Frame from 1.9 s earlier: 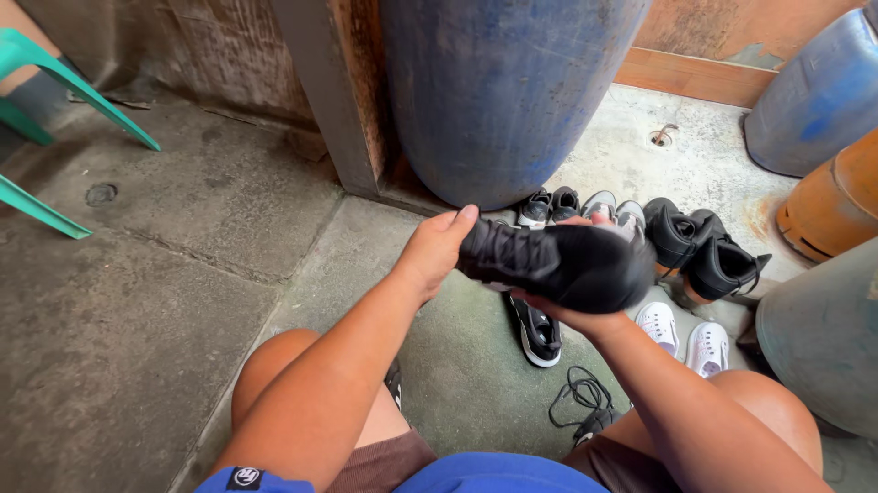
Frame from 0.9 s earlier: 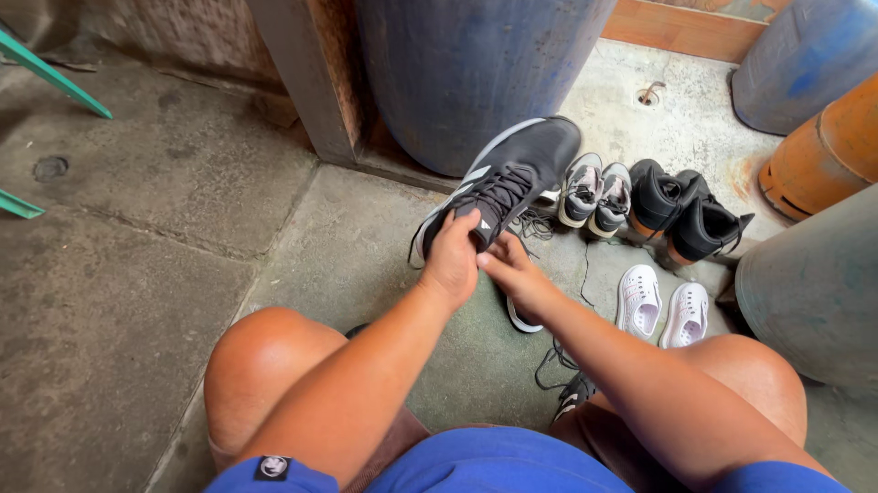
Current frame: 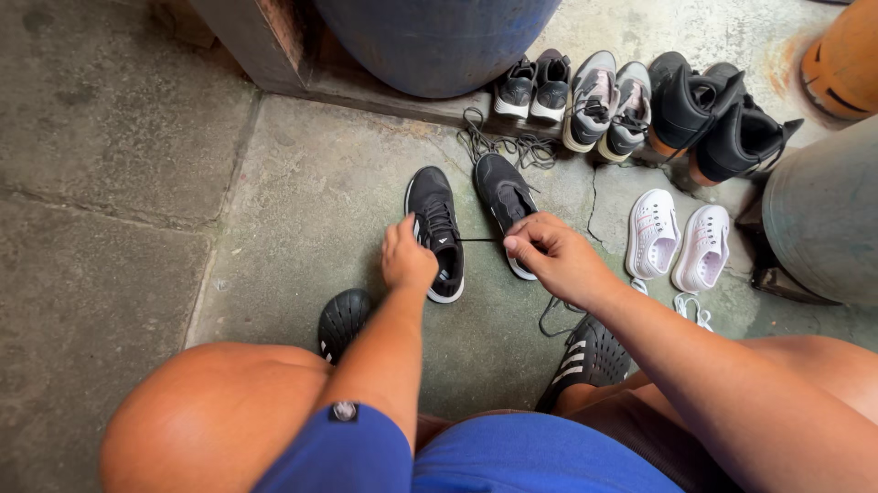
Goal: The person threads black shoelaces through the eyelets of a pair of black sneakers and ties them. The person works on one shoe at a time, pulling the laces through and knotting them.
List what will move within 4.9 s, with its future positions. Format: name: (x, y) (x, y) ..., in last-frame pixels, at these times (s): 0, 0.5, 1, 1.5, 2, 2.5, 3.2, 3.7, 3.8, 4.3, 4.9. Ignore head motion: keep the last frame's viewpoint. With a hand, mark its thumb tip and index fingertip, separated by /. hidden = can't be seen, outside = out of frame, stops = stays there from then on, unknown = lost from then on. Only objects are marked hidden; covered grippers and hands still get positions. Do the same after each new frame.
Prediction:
left hand: (422, 248)/(413, 226) (427, 239)/(417, 247) (444, 208)/(454, 225) (456, 217)/(453, 193) (455, 204)/(452, 195) (465, 224)/(456, 216) (462, 269)/(459, 262) (460, 273)/(452, 275) (460, 279)/(455, 282) (450, 284)/(445, 268) (451, 298)/(444, 287)
right hand: (507, 240)/(510, 249) (508, 221)/(492, 231) (459, 241)/(457, 235) (484, 213)/(490, 221) (473, 209)/(478, 187) (470, 219)/(464, 206) (512, 212)/(506, 216) (474, 283)/(471, 289) (471, 274)/(463, 282) (455, 282)/(451, 278) (464, 287)/(462, 262)

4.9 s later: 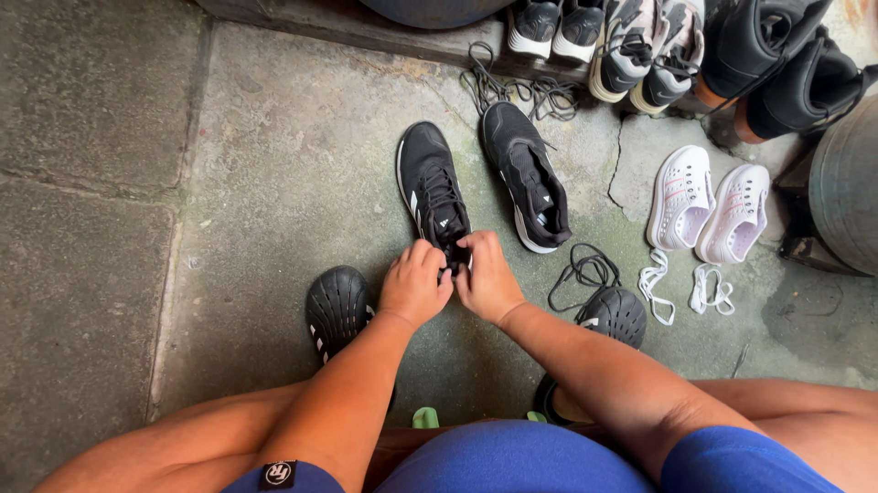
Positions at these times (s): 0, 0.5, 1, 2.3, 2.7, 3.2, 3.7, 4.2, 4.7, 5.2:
black sneaker with white stripes: (432, 189) (434, 192) (439, 194) (368, 147) (325, 184) stops
black sneaker with white stripes: (527, 177) (527, 177) (527, 177) (429, 158) (405, 155) (468, 210) (485, 271) stops
black shoelace: (584, 275) (584, 275) (584, 275) (584, 275) (575, 271) (574, 282) (571, 287) (627, 227) (596, 402) (640, 320)
left hand: (448, 275)/(440, 261) (450, 276)/(448, 261) (449, 293)/(448, 265) (365, 231)/(352, 199) (417, 224)/(406, 222) (499, 290)/(476, 254) (553, 313)/(548, 257) (465, 209)/(449, 193) (487, 261)/(473, 218) (412, 214)/(423, 202)
right hand: (464, 267)/(463, 239) (466, 285)/(454, 251) (466, 279)/(458, 246) (420, 253)/(411, 216) (575, 280)/(585, 262) (558, 212)/(556, 217) (553, 253)/(566, 252) (778, 226)/(799, 211) (507, 325)/(493, 182) (603, 216)/(586, 184)

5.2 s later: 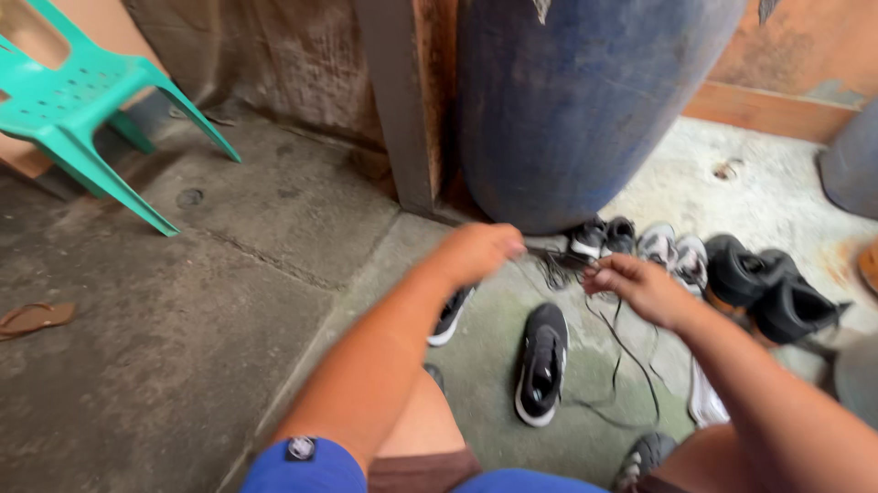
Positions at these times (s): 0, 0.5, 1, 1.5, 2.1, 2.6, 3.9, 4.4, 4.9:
black shoelace: (615, 336) (614, 310) (632, 332) (619, 306) (590, 277) (647, 319) (632, 320) (603, 348) (611, 348)
left hand: (520, 244)/(522, 249) (498, 216)/(503, 220) (452, 250)/(425, 249) (557, 248)/(558, 253) (512, 258)/(504, 227) (503, 244)/(502, 254) (491, 300)/(485, 302) (545, 308)/(540, 317) (530, 326)/(521, 328)
right hand: (587, 273)/(583, 271) (596, 250)/(589, 264) (654, 263)/(649, 273) (629, 269)/(622, 275) (677, 257)/(666, 268) (681, 285)/(677, 293) (650, 334)/(666, 316) (553, 319)/(551, 320) (549, 326)/(549, 332)

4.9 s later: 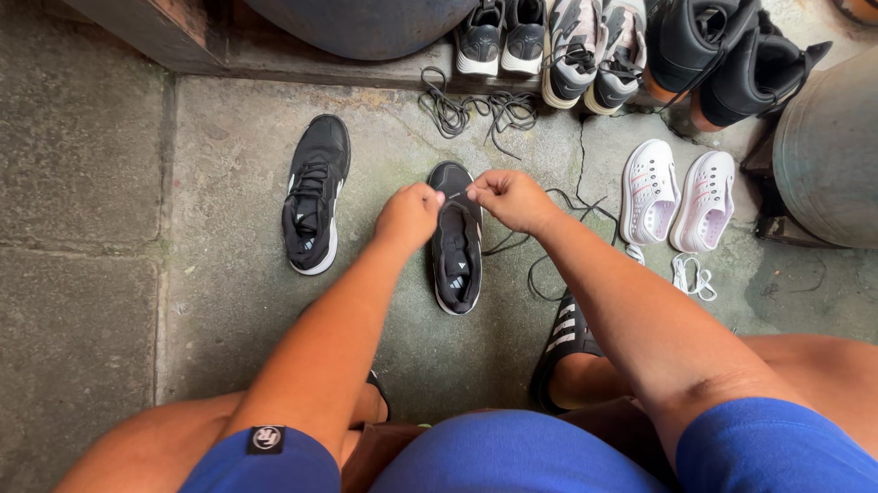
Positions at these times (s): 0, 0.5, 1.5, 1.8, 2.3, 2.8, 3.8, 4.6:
left hand: (444, 200)/(434, 202) (437, 227)/(431, 221) (438, 226)/(435, 224) (438, 226)/(434, 224) (439, 226)/(435, 223) (439, 224)/(435, 220) (463, 228)/(460, 224) (462, 229)/(460, 225)
right hand: (470, 195)/(472, 198) (456, 216)/(458, 216) (449, 216)/(453, 210) (451, 217)/(453, 214) (451, 215)/(456, 210) (455, 214)/(455, 210) (477, 216)/(478, 212) (471, 217)/(471, 214)

